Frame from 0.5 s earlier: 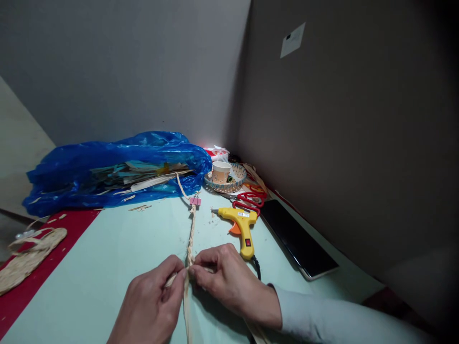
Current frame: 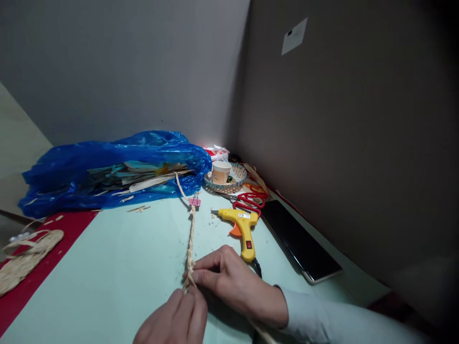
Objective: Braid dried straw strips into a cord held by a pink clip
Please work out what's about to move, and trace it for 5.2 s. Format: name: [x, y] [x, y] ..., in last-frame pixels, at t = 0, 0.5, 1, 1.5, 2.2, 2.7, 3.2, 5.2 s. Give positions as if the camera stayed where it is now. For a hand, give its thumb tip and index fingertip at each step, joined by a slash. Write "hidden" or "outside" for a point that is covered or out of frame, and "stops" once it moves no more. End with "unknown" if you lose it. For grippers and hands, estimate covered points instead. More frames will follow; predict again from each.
right hand: [194, 278]/[214, 291] [191, 275]/[192, 297] [194, 275]/[188, 295] [198, 280]/[197, 283] [204, 281]/[212, 293] [196, 306]/[195, 321] [195, 273]/[194, 283] [187, 289]/[192, 290]

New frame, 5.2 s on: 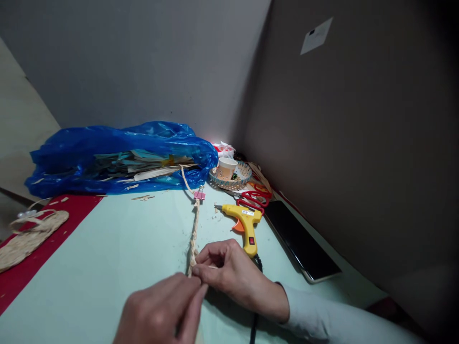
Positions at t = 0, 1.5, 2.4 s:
right hand: [191, 277]/[196, 278] [195, 269]/[194, 272] [208, 274]/[212, 286]

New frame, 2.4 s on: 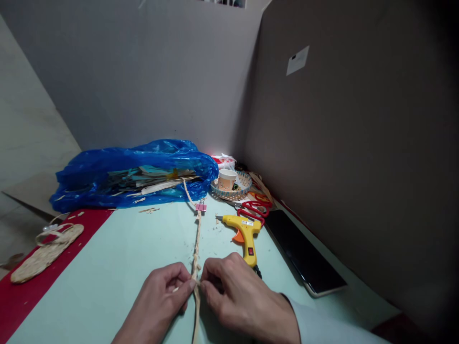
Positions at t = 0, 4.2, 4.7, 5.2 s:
braided straw cord: [196, 248] [156, 148] [195, 191] [194, 200]
left hand: [203, 283]/[189, 295] [129, 147]/[135, 150] [191, 189]/[188, 185] [192, 212]/[190, 208]
right hand: [206, 285]/[210, 298] [195, 204]/[197, 201] stops

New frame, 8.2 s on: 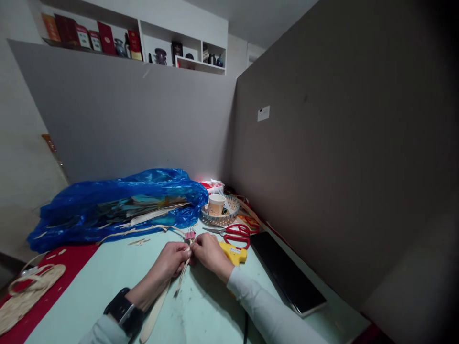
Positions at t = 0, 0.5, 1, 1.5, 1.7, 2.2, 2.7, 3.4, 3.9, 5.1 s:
braided straw cord: [181, 234] [182, 235] [183, 234] [183, 235] [183, 234] [184, 230] [186, 227] stops
right hand: [193, 245]/[194, 253] [197, 248]/[193, 252] [198, 248]/[193, 253] [197, 251]/[191, 257] [195, 248]/[192, 255] [195, 251]/[192, 257] [198, 251]/[192, 260] [200, 252]/[199, 259] [190, 267]/[192, 270] [196, 252]/[192, 258]

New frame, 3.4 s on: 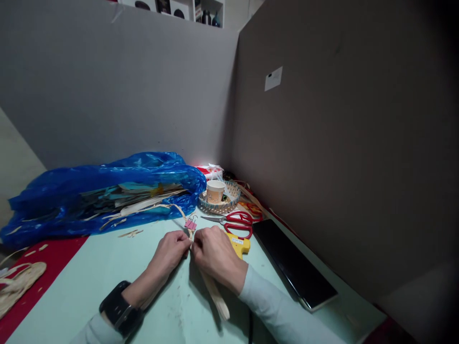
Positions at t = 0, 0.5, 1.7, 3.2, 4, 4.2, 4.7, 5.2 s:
left hand: [194, 235]/[194, 237] [194, 238]/[187, 249] [194, 242]/[186, 252] [189, 247]/[188, 257] [195, 240]/[185, 251] [196, 241]/[186, 253] [198, 240]/[189, 254] [196, 238]/[190, 251]
right hand: [198, 245]/[197, 250] [188, 261]/[190, 264] [194, 244]/[190, 250] [196, 246]/[194, 253] [197, 245]/[198, 254] [197, 245]/[198, 255] [199, 255]/[198, 258] unknown

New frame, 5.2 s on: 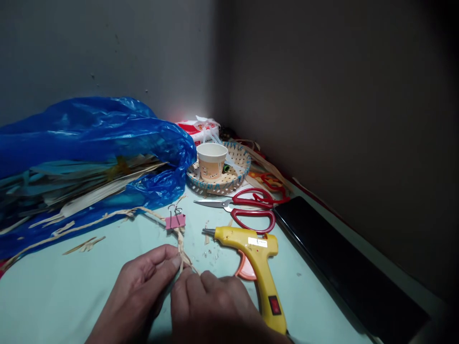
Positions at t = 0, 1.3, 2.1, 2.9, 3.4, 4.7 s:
braided straw cord: [164, 220] [162, 222] [158, 221] [154, 230] [154, 233] [160, 224]
left hand: [189, 254]/[182, 272] [190, 258]/[178, 279] [191, 267]/[178, 283] [183, 273]/[181, 301] [184, 299]/[194, 301] [194, 261]/[180, 271]

